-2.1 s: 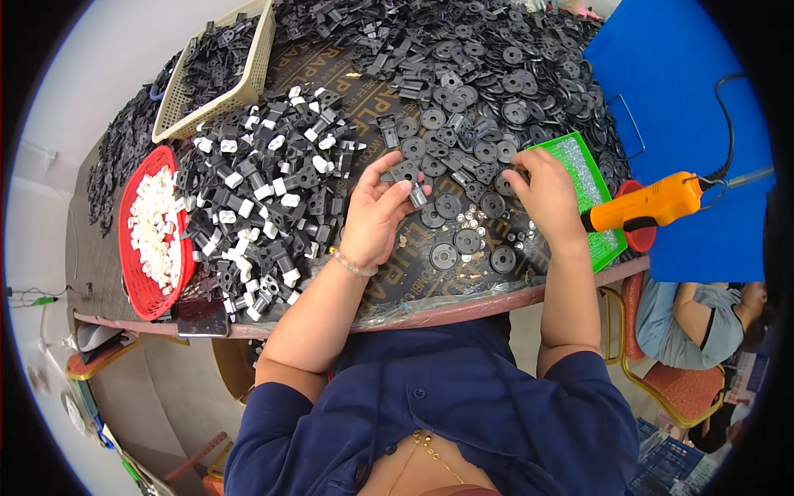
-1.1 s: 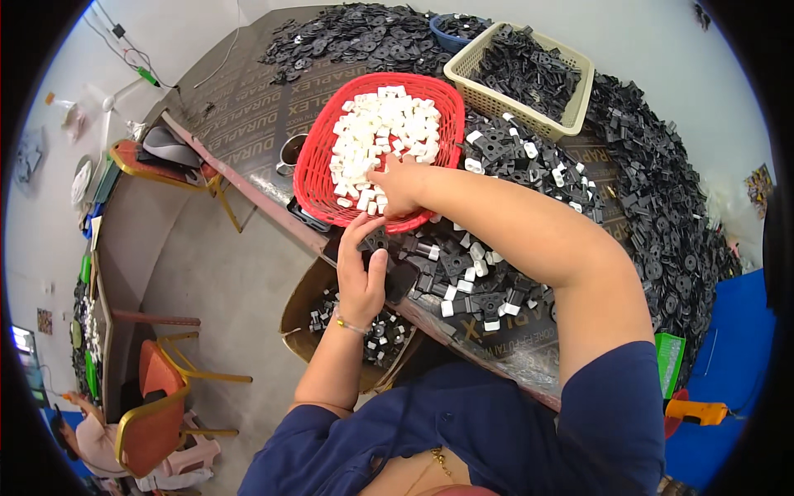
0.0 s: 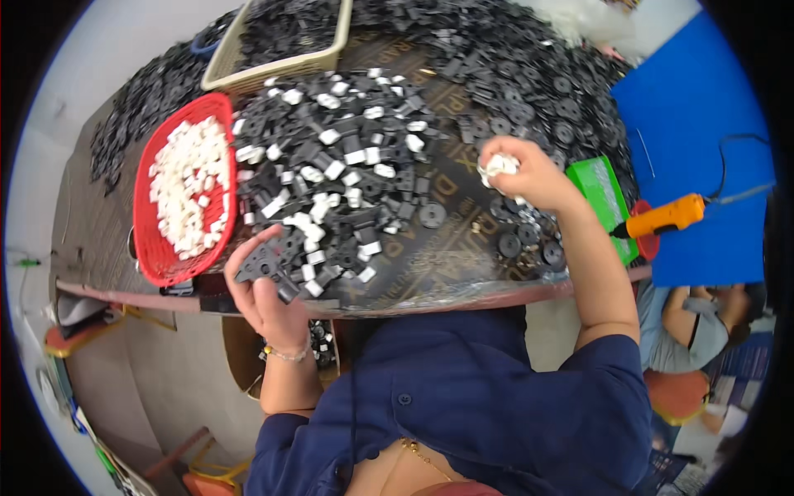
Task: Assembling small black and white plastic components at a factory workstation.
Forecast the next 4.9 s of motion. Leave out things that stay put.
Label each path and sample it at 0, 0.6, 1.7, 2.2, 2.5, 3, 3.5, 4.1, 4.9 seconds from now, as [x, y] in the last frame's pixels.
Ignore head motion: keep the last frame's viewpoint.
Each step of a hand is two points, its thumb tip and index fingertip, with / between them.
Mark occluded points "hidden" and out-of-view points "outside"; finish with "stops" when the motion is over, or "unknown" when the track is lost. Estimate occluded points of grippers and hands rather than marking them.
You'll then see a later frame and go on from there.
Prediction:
black plastic bracket: [269, 263] [502, 174] [487, 173] [495, 176] [505, 181] [392, 166] hidden hidden hidden
handful of white plastic caps: [499, 167] [527, 213] hidden hidden hidden [551, 205] [551, 205] [551, 205] hidden
white plastic cap: hidden hidden [516, 182] [517, 185] [526, 196] [397, 192] hidden hidden hidden
black plastic bracket: hidden hidden hidden hidden hidden hidden [464, 127] [473, 168] [503, 180]
left hand: [257, 277]/[250, 239] [504, 173]/[500, 152] [483, 177]/[474, 163] [493, 180]/[484, 165] [500, 185]/[494, 164] [463, 164]/[483, 163] [451, 167]/[464, 165] [467, 164]/[472, 153] [494, 179]/[495, 169]
right hand: [494, 185]/[486, 171] [527, 225]/[520, 199] [516, 184]/[509, 169] [514, 193]/[511, 174] [523, 209]/[516, 165] [397, 197]/[389, 130] [466, 138]/[462, 106] [519, 130]/[524, 113] [509, 204]/[516, 161]

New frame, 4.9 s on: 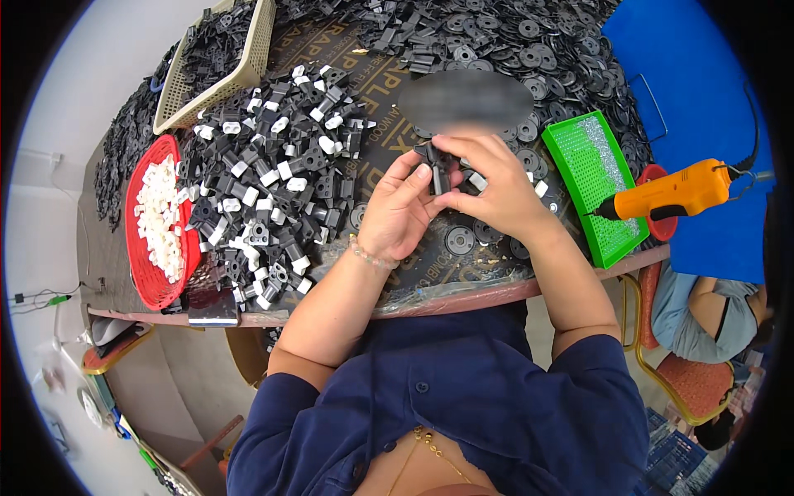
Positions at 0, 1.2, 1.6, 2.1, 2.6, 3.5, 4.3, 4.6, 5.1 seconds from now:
black plastic bracket: [434, 166] [403, 146] [402, 161] [407, 165] [411, 169] hidden hidden hidden hidden
white plastic cap: hidden [480, 182] [450, 163] [445, 166] [448, 173] hidden hidden hidden hidden
black plastic bracket: hidden hidden hidden hidden hidden hidden [445, 150] [399, 150] [403, 151]
small black plastic piece: hidden hidden hidden hidden hidden hidden hidden [497, 108] [474, 116]
left hand: [423, 167]/[428, 152] [405, 165]/[400, 158] [412, 168]/[397, 138] [421, 171]/[393, 143] [431, 180]/[398, 146] [385, 156]/[412, 143] [426, 166]/[425, 156] [390, 150]/[393, 128] [394, 152]/[394, 139]
right hand: [445, 195]/[442, 141] [475, 186]/[483, 173] [450, 170]/[444, 158] [446, 170]/[437, 158] [446, 184]/[441, 168] [261, 180]/[236, 126] [447, 157]/[431, 135] [513, 109]/[515, 98] [462, 152]/[447, 130]

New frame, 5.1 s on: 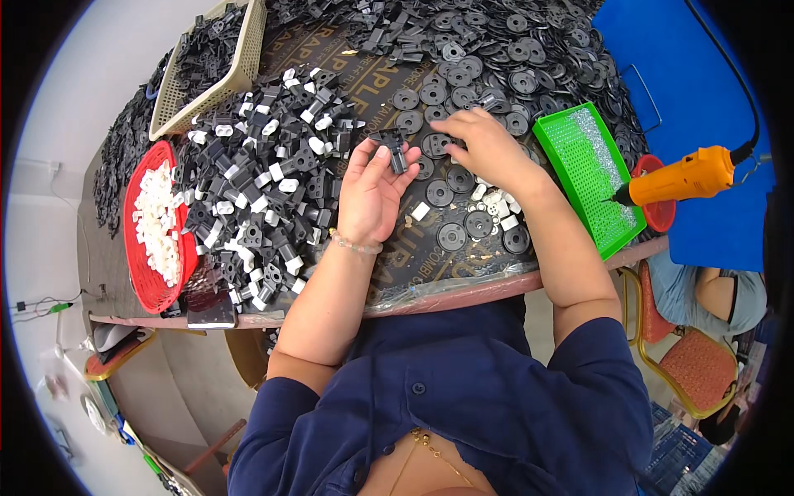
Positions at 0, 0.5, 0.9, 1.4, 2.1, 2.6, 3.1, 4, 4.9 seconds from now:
black plastic bracket: [392, 148] [403, 146] [418, 157] [423, 155] [378, 142] [384, 148] [393, 133] hidden hidden
small black plastic piece: [463, 111] [436, 122] [421, 145] [428, 150] hidden hidden hidden hidden hidden
white plastic cap: hidden hidden hidden hidden [434, 148] [418, 156] [403, 164] hidden hidden
left hand: [384, 149]/[384, 136] [394, 151]/[392, 134] [409, 159]/[408, 138] [424, 171]/[415, 158] [392, 154]/[376, 135] [403, 158]/[372, 131] [390, 157]/[412, 146] [369, 150]/[397, 140] [409, 162]/[413, 137]
right hand: [452, 148]/[437, 126] [438, 138]/[430, 113] [423, 157]/[417, 136] [434, 151]/[433, 144] [430, 156]/[420, 141] [418, 162]/[418, 150] [394, 189]/[387, 114] [424, 88]/[406, 69] [437, 145]/[442, 131]

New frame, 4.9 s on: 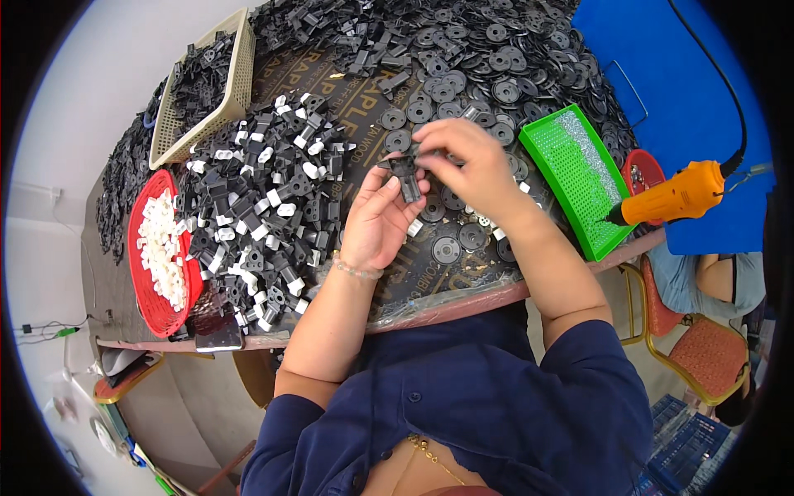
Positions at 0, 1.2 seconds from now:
left hand: [399, 181]/[402, 156] [413, 192]/[412, 177]
right hand: [425, 163]/[428, 149] [427, 176]/[424, 166]

